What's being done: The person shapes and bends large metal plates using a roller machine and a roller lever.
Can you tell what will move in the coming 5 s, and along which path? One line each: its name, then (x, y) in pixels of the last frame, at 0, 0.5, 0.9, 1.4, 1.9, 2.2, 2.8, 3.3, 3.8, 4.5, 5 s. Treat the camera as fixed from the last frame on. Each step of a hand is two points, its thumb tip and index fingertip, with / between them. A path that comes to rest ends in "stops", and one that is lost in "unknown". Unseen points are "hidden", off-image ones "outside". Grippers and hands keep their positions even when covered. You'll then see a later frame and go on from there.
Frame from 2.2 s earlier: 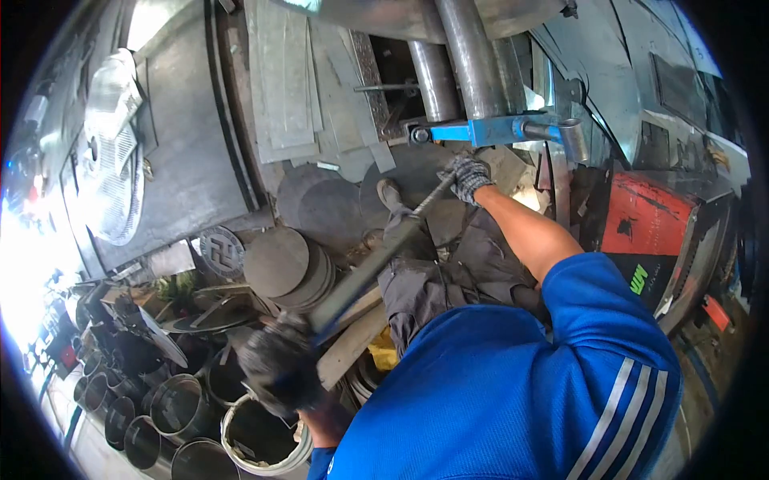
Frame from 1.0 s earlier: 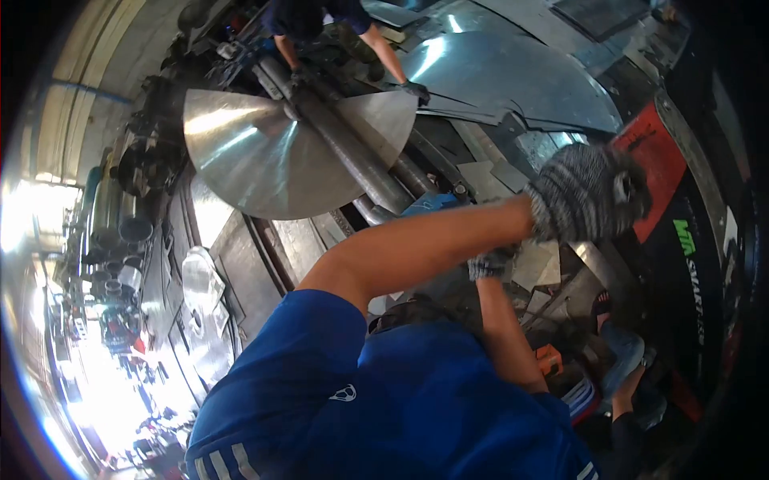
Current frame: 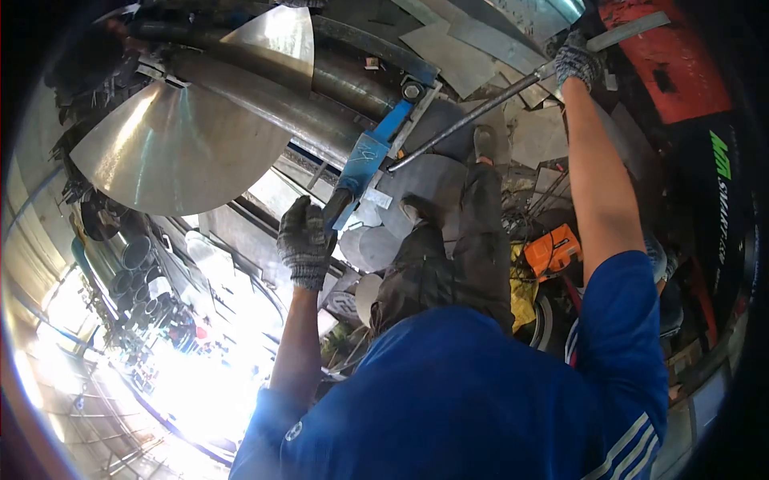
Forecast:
long steel pry bar with flat handle: (531, 79) (506, 90) (492, 100) (535, 45) (307, 323) (308, 396) (333, 358) hidden hidden hidden hidden
left hand: (316, 210)/(308, 200) (318, 222)/(308, 210) (311, 209)/(302, 208) (315, 210)/(306, 201) (214, 411)/(195, 383) (250, 454)/(255, 446) (291, 425)/(281, 415) (365, 348)/(355, 342) (327, 365)/(318, 355) (343, 361)/(332, 355) (348, 368)/(337, 362)
right hand: (568, 39)/(571, 36) (538, 35)/(542, 37) (534, 53)/(515, 54) (564, 2)/(544, 4) (328, 331)/(326, 307) (336, 360)/(324, 349) (370, 304)/(360, 281) (402, 230)/(403, 197) (297, 259)/(290, 222) (295, 244)/(292, 217) (297, 242)/(287, 218)

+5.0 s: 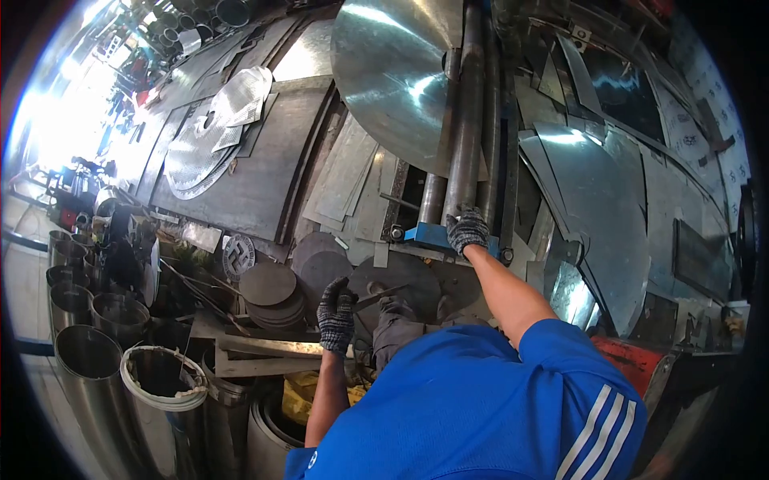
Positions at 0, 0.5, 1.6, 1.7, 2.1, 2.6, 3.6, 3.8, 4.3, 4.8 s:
large curved metal plate: (399, 82) (399, 82) (399, 82) (399, 82) (399, 82) (399, 82) (399, 82) (399, 82) (366, 45) outside
left hand: (346, 293)/(345, 280) (351, 300)/(348, 287) (360, 299)/(360, 288) (361, 299)/(361, 287) (362, 294)/(361, 284) (390, 277)/(392, 255) (267, 167)/(274, 167) (287, 146)/(291, 146) (330, 75)/(333, 80) (319, 96)/(323, 98)
right hand: (450, 216)/(462, 205) (449, 216)/(459, 207) (449, 216)/(459, 209) (449, 216)/(459, 210) (448, 216)/(462, 210) (398, 259)/(384, 255) (444, 247)/(455, 260) (447, 232)/(463, 248) (404, 137)/(390, 145) (388, 120)/(385, 123)

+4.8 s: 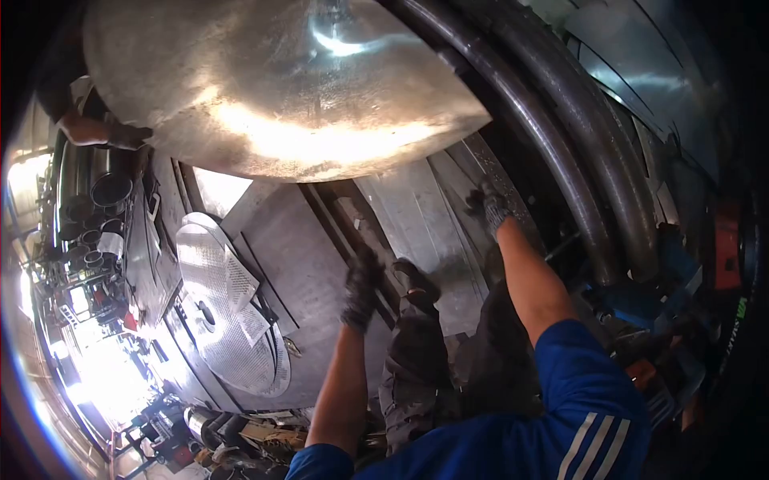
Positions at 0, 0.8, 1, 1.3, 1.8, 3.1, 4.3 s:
left hand: (366, 257)/(370, 249) (383, 387)/(384, 376) (403, 403)/(404, 394) (411, 413)/(415, 404) (346, 369)/(352, 360) (327, 375)/(334, 368) (321, 369)/(326, 361)
right hand: (483, 181)/(474, 186) (547, 245)/(553, 237) (566, 228)/(561, 240) (538, 225)/(538, 226) (528, 215)/(528, 229) (478, 241)/(478, 243) (496, 246)/(503, 245)

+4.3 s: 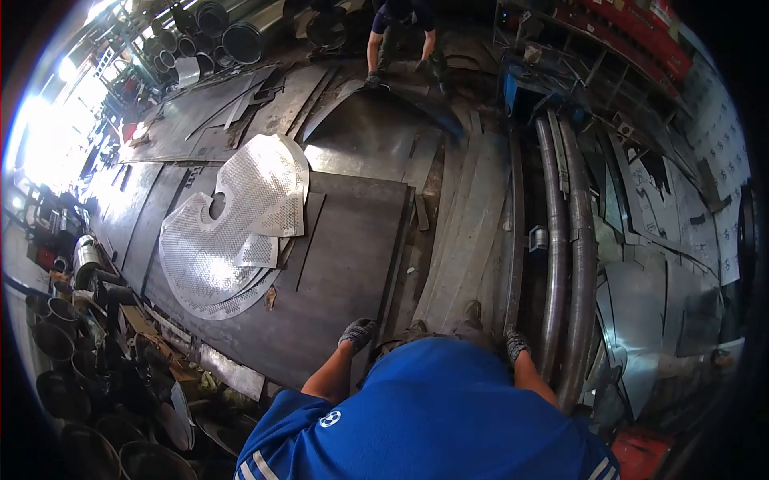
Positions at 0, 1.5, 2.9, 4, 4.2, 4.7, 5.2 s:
left hand: (376, 323)/(372, 323) (378, 326)/(375, 326) (378, 321)/(375, 320) (386, 332)/(384, 333) (388, 335)/(383, 337) (448, 341)/(444, 340) (420, 391)/(413, 386)
right hand: (507, 333)/(507, 337) (502, 329)/(501, 333) (505, 324)/(502, 325) (507, 332)/(505, 336) (503, 333)/(500, 338) (483, 446)/(485, 445) (486, 446)/(487, 446)

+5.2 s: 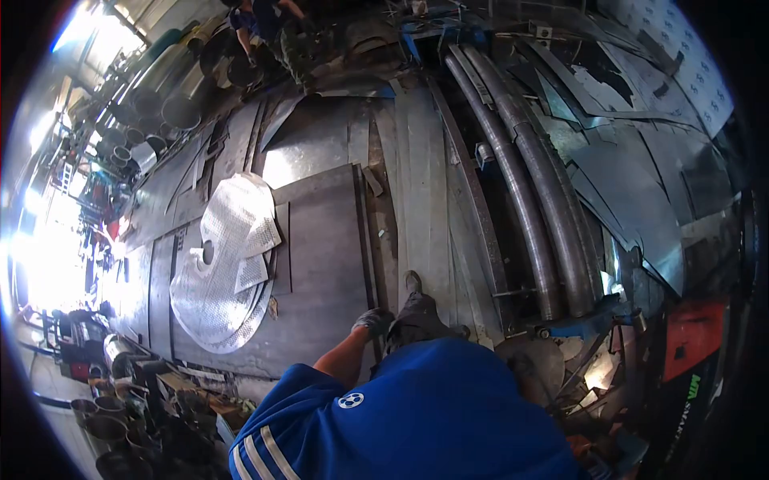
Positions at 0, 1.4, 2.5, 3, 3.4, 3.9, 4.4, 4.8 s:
left hand: (394, 318)/(391, 318) (394, 324)/(394, 325) (398, 327)/(397, 327) (397, 329)/(395, 332) (400, 330)/(398, 332) (403, 330)/(400, 331) (403, 329)/(399, 326) (407, 313)/(403, 312)
right hand: (506, 367)/(509, 366) (506, 354)/(511, 352) (501, 358)/(505, 356) (496, 355)/(499, 350) (494, 357)/(496, 350) (502, 364)/(506, 359) (502, 363)/(509, 357) (504, 363)/(501, 365)

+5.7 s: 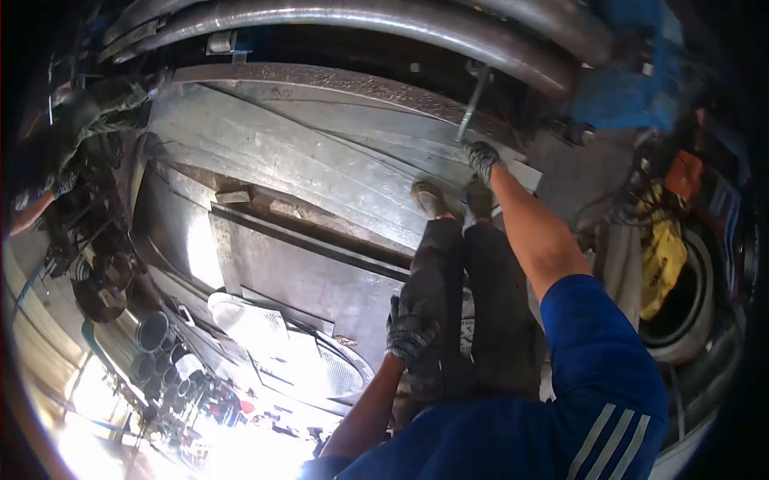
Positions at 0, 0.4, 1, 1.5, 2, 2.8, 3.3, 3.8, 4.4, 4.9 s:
round steel lever pipe: (473, 103) (461, 110) (632, 146) hidden hidden (738, 205) (737, 228) (735, 232) (693, 228) (583, 330)
left hand: (434, 321)/(425, 298) (437, 319)/(432, 293) (483, 321)/(471, 279) (553, 282)/(509, 192) (539, 137)/(482, 32) (661, 262)/(637, 259) (653, 272)/(644, 261) (524, 243)/(493, 221) (532, 183)/(523, 156) (461, 136)/(450, 134)
right hand: (462, 149)/(465, 152) (443, 155)/(441, 159) (430, 376)/(420, 338) (615, 315)/(623, 278) (642, 305)/(646, 281) (616, 317)/(612, 283) (665, 354)/(646, 343) (643, 338)/(636, 317) (620, 348)/(620, 340) (524, 370)/(524, 375)

